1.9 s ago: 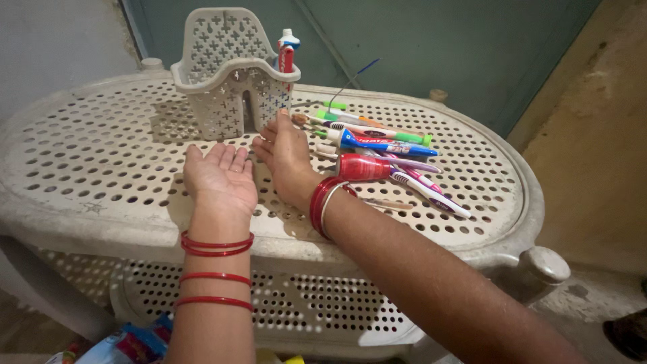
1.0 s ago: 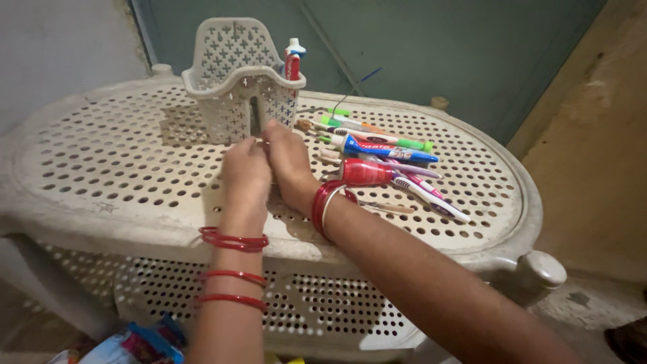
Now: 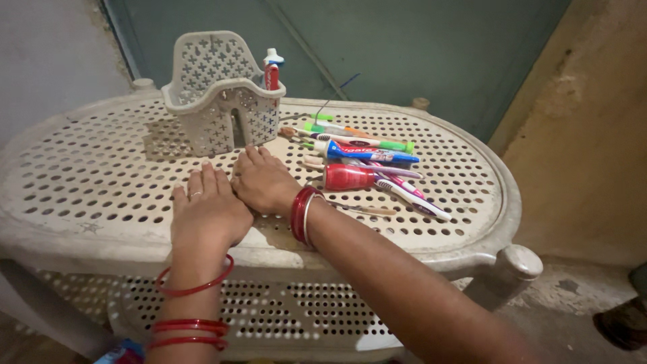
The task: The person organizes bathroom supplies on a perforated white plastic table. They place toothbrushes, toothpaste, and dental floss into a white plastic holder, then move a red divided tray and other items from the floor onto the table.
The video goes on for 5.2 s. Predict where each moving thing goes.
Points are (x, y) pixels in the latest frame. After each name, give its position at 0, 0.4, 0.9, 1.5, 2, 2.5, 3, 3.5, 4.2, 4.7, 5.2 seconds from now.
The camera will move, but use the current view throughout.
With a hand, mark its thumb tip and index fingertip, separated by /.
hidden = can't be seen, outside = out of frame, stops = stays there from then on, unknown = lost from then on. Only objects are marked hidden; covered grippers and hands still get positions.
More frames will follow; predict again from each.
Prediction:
left hand: (233, 195)/(215, 167) (240, 208)/(234, 169) (245, 215)/(239, 170) (241, 187)/(208, 162) (240, 188)/(202, 171) (244, 187)/(203, 168) (244, 189)/(206, 169) (247, 194)/(221, 171) (188, 81)/(146, 107) (154, 82)/(166, 99) (137, 80)/(160, 89)
right hand: (234, 180)/(242, 159) (243, 187)/(243, 166) (243, 188)/(245, 164) (250, 167)/(269, 132) (251, 171)/(275, 148) (247, 172)/(273, 151) (243, 172)/(267, 151) (268, 126)/(293, 89) (244, 153)/(274, 121) (245, 150)/(281, 121) (226, 129)/(250, 98)

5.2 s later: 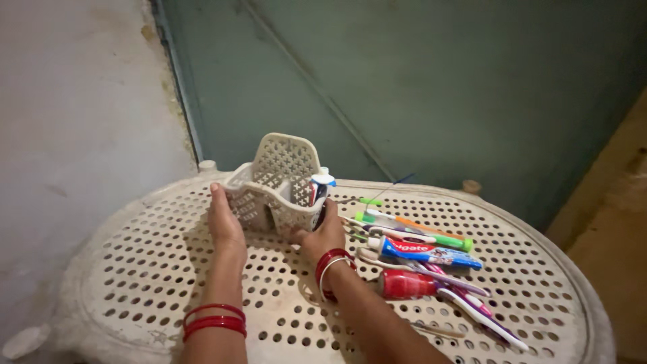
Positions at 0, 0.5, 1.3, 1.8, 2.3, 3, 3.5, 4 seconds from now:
white perforated plastic holder: (277, 188) (254, 178) (247, 173) stops
flattened Colgate toothpaste tube: (318, 189) (318, 189) (318, 189) (284, 158) (283, 162) (270, 170) (305, 159) (315, 175)
left hand: (213, 185)/(228, 184) (208, 186)/(212, 188) (259, 190)/(204, 156) (264, 192)/(209, 164) (261, 192)/(211, 163) (262, 191)/(212, 166) (259, 190)/(210, 165) (241, 175)/(226, 163)
right hand: (289, 232)/(312, 199) (278, 213)/(291, 180) (286, 214)/(287, 188) (277, 160)/(292, 130) (278, 175)/(271, 160) (281, 174)/(274, 157) (335, 154)/(340, 143) (329, 167)/(343, 144)

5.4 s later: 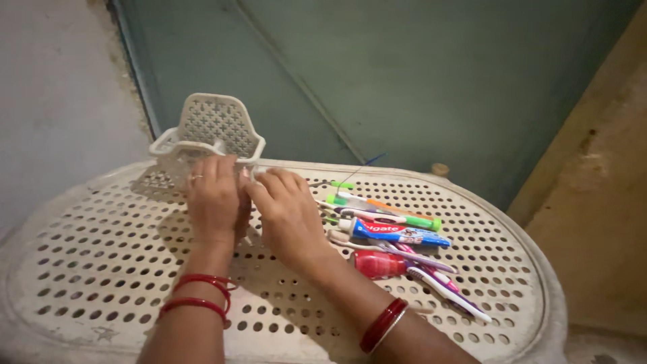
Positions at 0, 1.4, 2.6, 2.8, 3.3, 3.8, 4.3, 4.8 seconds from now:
dark purple and white toothbrush with orange bristles: (364, 213) (340, 211) (267, 202) (271, 205) (269, 203) (263, 201) (250, 182) (253, 183)
lavender and white toothbrush: (395, 252) (395, 252) (395, 252) (395, 252) (381, 253) (314, 217) (255, 195) (266, 188)
left hand: (243, 173)/(234, 160) (256, 187)/(251, 167) (256, 183)/(275, 191) (256, 186)/(272, 194) (250, 182)/(268, 191) (250, 182)/(268, 190) (270, 181)/(289, 183) (290, 194)/(292, 188)
right hand: (264, 202)/(247, 178) (321, 205)/(319, 200) (290, 202)/(291, 197) (304, 216)/(313, 209) (330, 250)/(319, 234) (297, 204)/(293, 201) (251, 193)/(250, 186) (277, 181)/(269, 169)

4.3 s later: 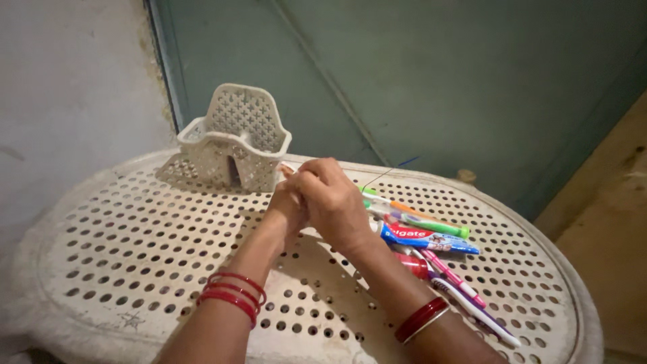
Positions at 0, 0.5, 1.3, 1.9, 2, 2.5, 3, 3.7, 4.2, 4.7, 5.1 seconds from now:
dark purple and white toothbrush with orange bristles: (288, 176) (292, 177) (291, 190) (291, 194) (289, 195) (293, 200) (294, 203) (298, 204) (301, 204) (309, 199) (324, 202)
lavender and white toothbrush: (308, 190) (310, 185) (308, 188) (305, 190) (304, 191) (298, 201) (300, 204) (310, 206) (315, 206) (324, 203) (337, 205)
pink and white toothbrush: (438, 264) (438, 264) (438, 264) (438, 264) (438, 264) hidden hidden hidden (416, 228) (389, 186) (363, 199)
blue and red Colgate toothpaste tube: (423, 239) (423, 239) (423, 239) (423, 239) (423, 239) (423, 239) (423, 239) (423, 239) (384, 202) (380, 247) (380, 247)
left hand: (303, 177)/(322, 180) (323, 191)/(325, 185) (288, 176)/(295, 172) (293, 176)/(303, 176) (288, 173)/(299, 176) (284, 170)/(295, 177) (287, 170)/(298, 178) (291, 172)/(301, 179) (296, 172)/(305, 181) (311, 169)/(322, 174) (332, 177)/(343, 174)
right hand: (292, 188)/(293, 180) (316, 177)/(309, 164) (310, 197)/(313, 190) (309, 203)/(311, 193) (308, 204)/(312, 196) (372, 201)/(376, 197) (380, 222)/(396, 208) (376, 217)/(371, 204) (356, 169)/(361, 155) (385, 122)/(393, 119) (352, 138)/(352, 133)

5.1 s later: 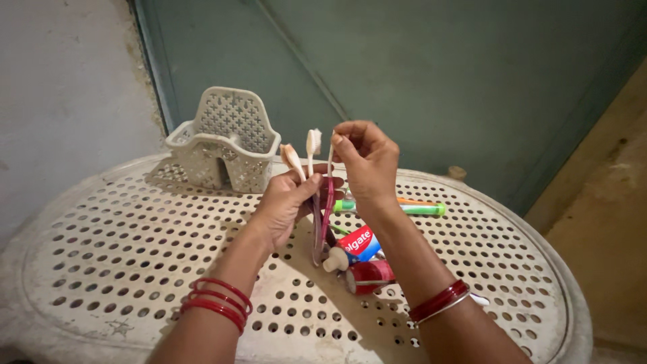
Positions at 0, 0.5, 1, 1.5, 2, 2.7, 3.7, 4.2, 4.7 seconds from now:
dark purple and white toothbrush with orange bristles: (310, 200) (274, 178) (267, 174) (267, 187) (259, 191) (272, 199) (279, 195) (271, 194) (270, 196)
lavender and white toothbrush: (315, 200) (284, 181) (275, 173) (275, 187) (266, 202) (278, 211) (286, 207) (278, 206) (275, 211)
pink and white toothbrush: (331, 190) (280, 168) (280, 166) (279, 180) (268, 195) (279, 200) (288, 196) (282, 202) (282, 209)
clear toothbrush case with green caps: (391, 208) (391, 208) (391, 208) (391, 208) (386, 206) (352, 179) (300, 180) (288, 186) (276, 189)
orange and white toothbrush: (401, 200) (401, 200) (401, 200) (401, 200) (401, 200) (401, 200) (401, 200) (401, 200) (388, 196)
left hand: (318, 175)/(329, 171) (277, 149)/(282, 148) (268, 148)/(274, 142) (288, 158)/(290, 154) (273, 161)/(279, 165) (288, 169)/(296, 174) (296, 168)/(302, 165) (288, 165)/(292, 165) (288, 167)/(285, 162)
right hand: (335, 136)/(335, 131) (301, 168)/(298, 170) (283, 206)/(286, 215) (290, 219)/(292, 230) (352, 183)/(350, 178) (354, 186)/(349, 170) (304, 176)/(304, 161) (356, 165)/(348, 158) (376, 199)/(373, 187)

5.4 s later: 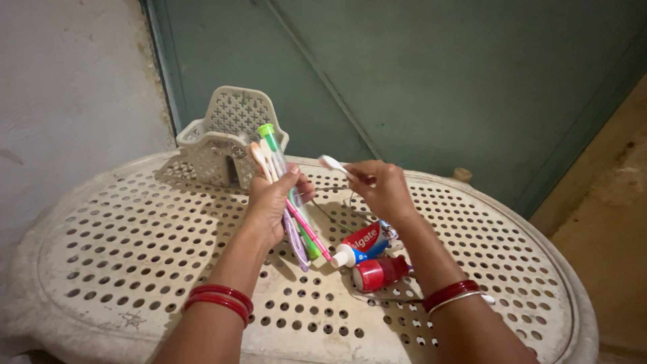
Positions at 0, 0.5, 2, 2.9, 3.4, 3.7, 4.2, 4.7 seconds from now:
dark purple and white toothbrush with orange bristles: (281, 198) (284, 200) (271, 193) (274, 178) (268, 176) (224, 168) (198, 173) (183, 183)
lavender and white toothbrush: (285, 213) (289, 208) (274, 184) (280, 175) (276, 177) (238, 160) (213, 163) (196, 171)
pink and white toothbrush: (294, 209) (300, 209) hidden hidden hidden (254, 181) (214, 177) (199, 184)
clear toothbrush case with green caps: (290, 192) (297, 185) (272, 167) (280, 159) (272, 154) (221, 145) (194, 157) (175, 169)
orange and white toothbrush: (363, 181) (321, 193) (286, 191) (320, 170) (306, 167) (267, 169) (239, 176) (220, 176)
left hand: (298, 167)/(299, 170) (305, 167)/(305, 161) (288, 157)/(283, 151) (311, 185)/(313, 168) (299, 176)/(296, 160) (260, 164)/(248, 153) (235, 168)/(219, 164) (220, 173)/(201, 168)
right hand: (352, 184)/(349, 172) (312, 181)/(312, 170) (286, 232)/(294, 213) (283, 227)/(284, 208) (277, 223)/(276, 215) (272, 243)/(284, 207) (266, 232)/(293, 191) (249, 204)/(292, 164)

